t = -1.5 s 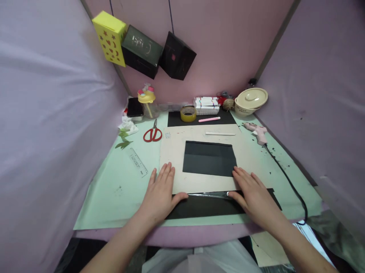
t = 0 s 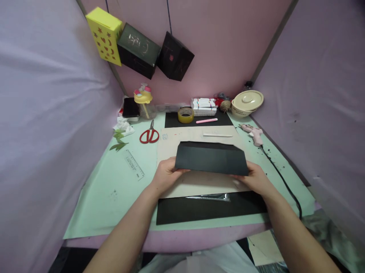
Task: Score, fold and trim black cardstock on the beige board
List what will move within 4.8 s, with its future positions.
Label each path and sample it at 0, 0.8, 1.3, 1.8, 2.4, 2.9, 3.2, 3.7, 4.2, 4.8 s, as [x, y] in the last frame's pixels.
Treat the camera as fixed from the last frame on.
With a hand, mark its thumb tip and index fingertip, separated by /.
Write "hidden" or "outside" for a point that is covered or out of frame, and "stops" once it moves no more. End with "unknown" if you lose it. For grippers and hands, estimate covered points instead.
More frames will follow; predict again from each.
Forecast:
black folded cardstock: [211, 158] [211, 161] [209, 157] [207, 152] [205, 150] [206, 150] [206, 151] [205, 152] [195, 155] [189, 155]
left hand: [188, 169]/[190, 167] [180, 172]/[191, 172] [187, 167]/[188, 161] [190, 155]/[174, 138] [209, 188]/[207, 166] [210, 201]/[203, 166] [195, 197]/[187, 165] [187, 160]/[179, 145] [174, 151]/[169, 140] [167, 152]/[164, 142]
right hand: [231, 173]/[230, 166] [235, 172]/[228, 172] [230, 166]/[228, 167] [227, 159]/[234, 154] [226, 161]/[231, 153] [206, 191]/[207, 168] [225, 191]/[229, 166] [232, 163]/[233, 151] [225, 152]/[223, 150] [207, 120]/[208, 119]

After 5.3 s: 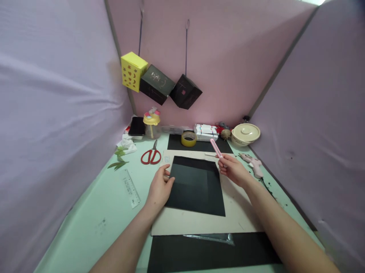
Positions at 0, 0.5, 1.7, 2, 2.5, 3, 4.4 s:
black folded cardstock: [194, 185] [195, 185] [196, 192] [190, 178] [182, 167] [189, 175] [196, 186]
pink utility knife: [217, 149] [224, 155] [234, 159] [247, 178] [246, 199] [239, 218] [244, 239]
left hand: [172, 177]/[170, 166] [173, 177]/[170, 167] [181, 177]/[175, 164] [173, 171]/[166, 155] [166, 167]/[163, 154] [173, 169]/[168, 157] [220, 260]/[222, 211]
right hand: [219, 157]/[217, 158] [230, 163]/[226, 168] [235, 171]/[231, 168] [249, 192]/[243, 183] [256, 211]/[247, 201] [250, 226]/[241, 219] [257, 242]/[261, 257]

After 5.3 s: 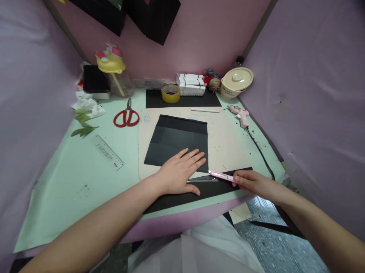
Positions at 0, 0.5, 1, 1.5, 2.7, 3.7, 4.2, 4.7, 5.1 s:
black folded cardstock: [179, 143] [179, 143] [179, 143] [179, 143] [174, 145] [173, 144] stops
pink utility knife: [223, 177] [223, 177] [222, 178] [221, 178] [212, 178] [208, 180] [210, 180] [211, 181] [221, 185]
left hand: [203, 195]/[206, 160] [202, 195]/[206, 160] [202, 195]/[206, 160] [204, 195]/[204, 159] [195, 184]/[201, 148] [182, 168]/[193, 155] [185, 168]/[193, 154] [185, 168]/[193, 154] [185, 158]/[189, 147]
right hand: [230, 176]/[235, 187] [229, 177]/[236, 189] [233, 185]/[220, 174] [233, 188]/[221, 176] [224, 188]/[213, 174] [219, 190]/[208, 175] [220, 191]/[211, 175] [221, 193]/[212, 177] [226, 195]/[219, 177]

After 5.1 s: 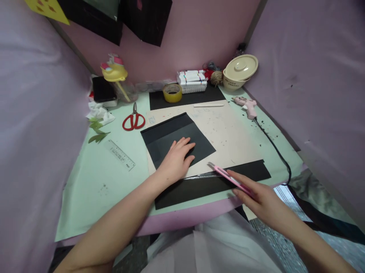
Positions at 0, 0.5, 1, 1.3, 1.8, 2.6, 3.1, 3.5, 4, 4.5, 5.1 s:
black folded cardstock: [176, 142] [170, 138] [165, 142] [166, 143] [166, 143] [166, 143] [166, 143] [167, 143] [169, 143] stops
pink utility knife: [230, 179] [215, 182] [206, 188] [206, 188] [206, 186] [207, 185] [208, 185] [209, 185] stops
left hand: [190, 155]/[193, 144] [185, 154]/[185, 140] [183, 149]/[181, 137] [184, 149]/[180, 137] [185, 151]/[180, 137] unknown
right hand: [236, 189]/[227, 172] [224, 189]/[215, 182] [212, 200]/[203, 183] [212, 198]/[203, 182] [212, 198]/[204, 181] [214, 198]/[205, 179] [217, 199]/[208, 179] [221, 197]/[209, 180] stops

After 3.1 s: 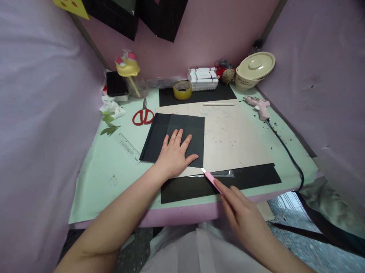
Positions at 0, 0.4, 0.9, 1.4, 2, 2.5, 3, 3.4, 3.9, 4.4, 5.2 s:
pink utility knife: [215, 184] [216, 184] [216, 184] [216, 183] [217, 186] [218, 184] [218, 185] [220, 185] [216, 184] [215, 181] [222, 178]
right hand: [224, 198]/[215, 177] [227, 197]/[217, 179] [227, 199]/[216, 180] [226, 199]/[216, 180] [228, 198]/[217, 181] [229, 199]/[219, 181] [227, 200]/[219, 181] [228, 200]/[220, 182] [224, 199]/[215, 179] [223, 196]/[215, 176] [233, 190]/[221, 173]

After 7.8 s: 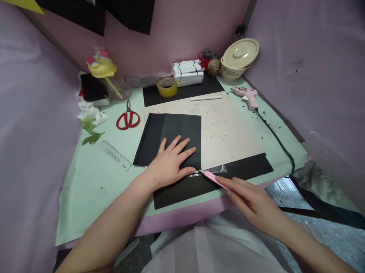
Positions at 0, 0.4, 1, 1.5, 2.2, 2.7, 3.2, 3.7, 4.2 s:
pink utility knife: [217, 180] [216, 179] [219, 183] [230, 193] [225, 177] [226, 171] [228, 167] [216, 172] [221, 174]
right hand: [230, 192]/[215, 176] [229, 191]/[214, 175] [228, 186]/[220, 186] [236, 199]/[227, 197] [230, 189]/[227, 195] [232, 189]/[226, 188] [234, 179]/[224, 173] [224, 181]/[218, 184] [226, 180]/[222, 187]

